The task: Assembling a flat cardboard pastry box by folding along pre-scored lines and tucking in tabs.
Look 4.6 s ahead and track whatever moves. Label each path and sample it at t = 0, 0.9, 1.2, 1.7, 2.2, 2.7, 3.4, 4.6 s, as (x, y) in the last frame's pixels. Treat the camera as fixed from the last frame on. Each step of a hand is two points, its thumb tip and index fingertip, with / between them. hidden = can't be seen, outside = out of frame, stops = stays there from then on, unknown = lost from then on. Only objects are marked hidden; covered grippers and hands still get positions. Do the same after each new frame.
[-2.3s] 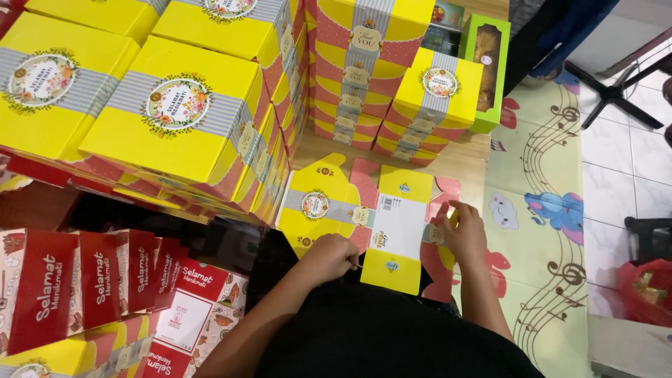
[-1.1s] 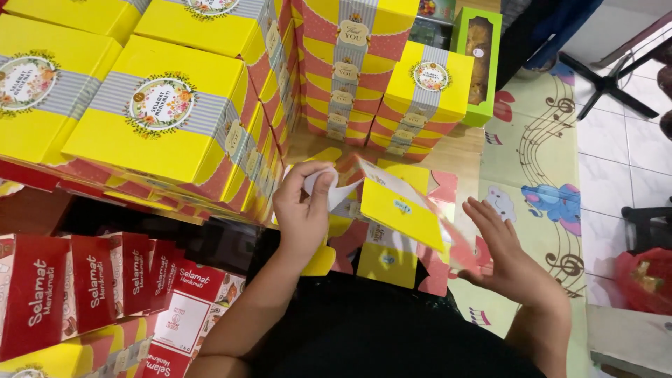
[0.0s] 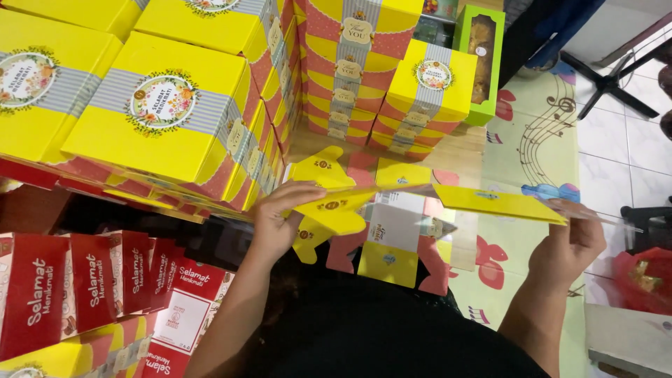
yellow and pink cardboard pastry box: (446, 205) (394, 229) (391, 225) (391, 223) (383, 216) (381, 213) stops
left hand: (311, 213)/(323, 194) (296, 253)/(308, 215) (309, 230)/(310, 200) (307, 223)/(315, 203) (325, 224)/(308, 201) (326, 218)/(307, 191) (336, 189)/(319, 156) (335, 187)/(321, 152)
right hand: (558, 208)/(560, 210) (460, 223)/(471, 207) (456, 216)/(463, 201) (453, 215)/(467, 198) (437, 213)/(450, 192) (427, 208)/(431, 196) (413, 208)/(426, 195) (414, 207)/(426, 195)

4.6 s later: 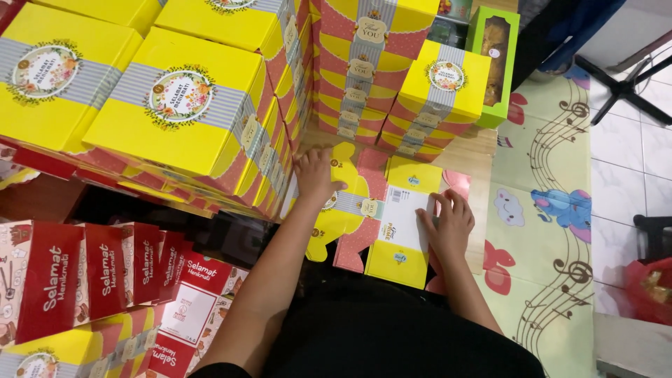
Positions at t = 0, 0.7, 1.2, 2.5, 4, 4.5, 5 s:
yellow and pink cardboard pastry box: (384, 213) (387, 216) (471, 212) (367, 210) (371, 207) stops
left hand: (342, 186)/(329, 151) (342, 167)/(340, 162) (358, 210)/(362, 210) (331, 233)/(316, 201) (333, 204)/(317, 181) (299, 174)/(301, 177) (325, 179)/(324, 179)
right hand: (421, 207)/(433, 195) (433, 212)/(450, 196) (576, 221)/(620, 191) (389, 235)/(397, 211) (393, 213)/(403, 191) stops

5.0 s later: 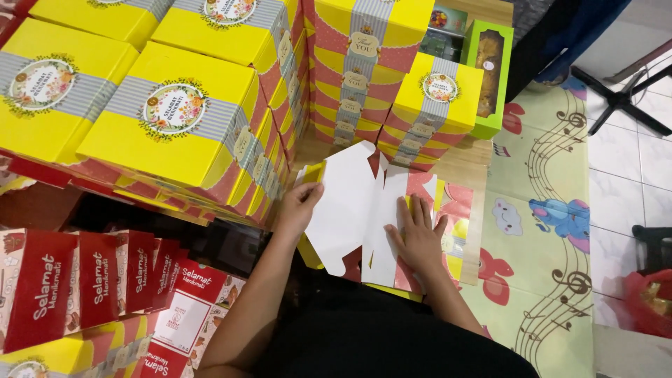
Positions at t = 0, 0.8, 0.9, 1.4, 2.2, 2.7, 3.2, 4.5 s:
left hand: (322, 187)/(321, 187) (339, 202)/(311, 179) (343, 203)/(315, 176) (341, 217)/(314, 183) (320, 238)/(309, 227) (350, 199)/(341, 170) (340, 182)/(337, 184) (342, 278)/(351, 243)
right hand: (389, 222)/(400, 200) (388, 222)/(400, 199) (388, 222)/(400, 199) (389, 220)/(401, 198) (390, 219)/(401, 198) (390, 219)/(401, 198) (389, 219)/(400, 197) (421, 275)/(404, 242)

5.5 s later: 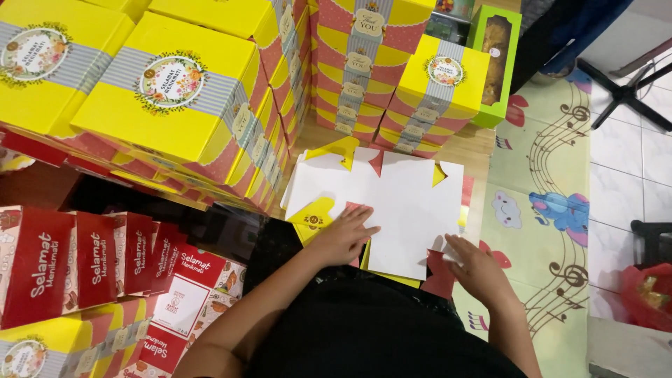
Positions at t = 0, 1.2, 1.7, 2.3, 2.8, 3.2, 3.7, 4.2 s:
yellow and pink cardboard pastry box: (383, 207) (387, 190) (389, 193) (385, 201) (385, 201) (384, 199) (382, 194) (378, 194)
left hand: (362, 241)/(379, 230) (402, 190)/(395, 162) (389, 187)/(385, 158) (367, 171)/(369, 180) (381, 188)/(377, 169) (400, 242)/(396, 237) (396, 228)/(401, 225) (389, 225)/(396, 224)
right hand: (452, 264)/(446, 238) (407, 225)/(416, 201) (420, 216)/(459, 191) (466, 196)/(452, 204) (448, 207)/(459, 188) (443, 243)/(447, 243) (410, 231)/(417, 233) (403, 225)/(411, 231)

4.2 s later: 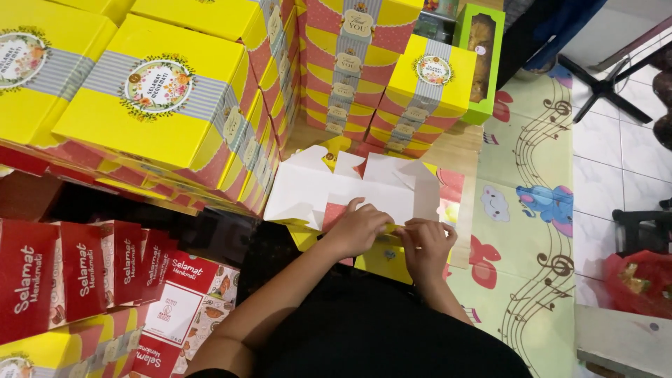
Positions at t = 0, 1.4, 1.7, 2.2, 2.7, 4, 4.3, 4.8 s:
yellow and pink cardboard pastry box: (370, 195) (375, 186) (373, 184) (367, 187) (351, 186) (369, 214) (374, 214) (375, 202)
left hand: (382, 227)/(389, 225) (376, 220)/(375, 224) (388, 250)/(385, 228) (364, 254)/(357, 246) (341, 240)/(329, 209) (335, 234)/(333, 242) (323, 213)/(326, 218) (312, 226)/(321, 238)
right hand: (396, 226)/(404, 231) (384, 231)/(387, 236) (379, 245)/(389, 213) (429, 215)/(427, 195) (391, 251)/(385, 237) (387, 248)/(384, 245) (376, 244)/(366, 235) (401, 225)/(398, 222)

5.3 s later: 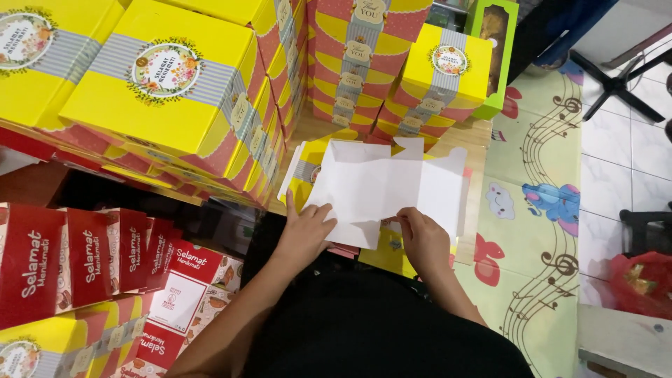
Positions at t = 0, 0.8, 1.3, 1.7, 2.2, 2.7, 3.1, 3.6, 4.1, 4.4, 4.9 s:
yellow and pink cardboard pastry box: (384, 193) (383, 193) (374, 193) (370, 190) (366, 192) (368, 191) (370, 190) (375, 189) (377, 191) stops
left hand: (328, 243)/(332, 221) (346, 228)/(355, 221) (351, 224)/(369, 211) (341, 216)/(350, 187) (350, 218)/(361, 185) (304, 239)/(312, 238) (325, 222)/(320, 223) (336, 216)/(325, 217) (338, 217)/(335, 221) (337, 222)/(346, 208) (336, 216)/(344, 199)
right hand: (404, 220)/(401, 217) (379, 224)/(372, 224) (362, 226)/(361, 226) (368, 221)/(368, 223) (356, 225)/(358, 228) (360, 222)/(354, 220) (364, 220)/(357, 218) (366, 220)/(358, 216) (363, 223)/(355, 217) (345, 227)/(343, 212) (360, 234)/(347, 218)

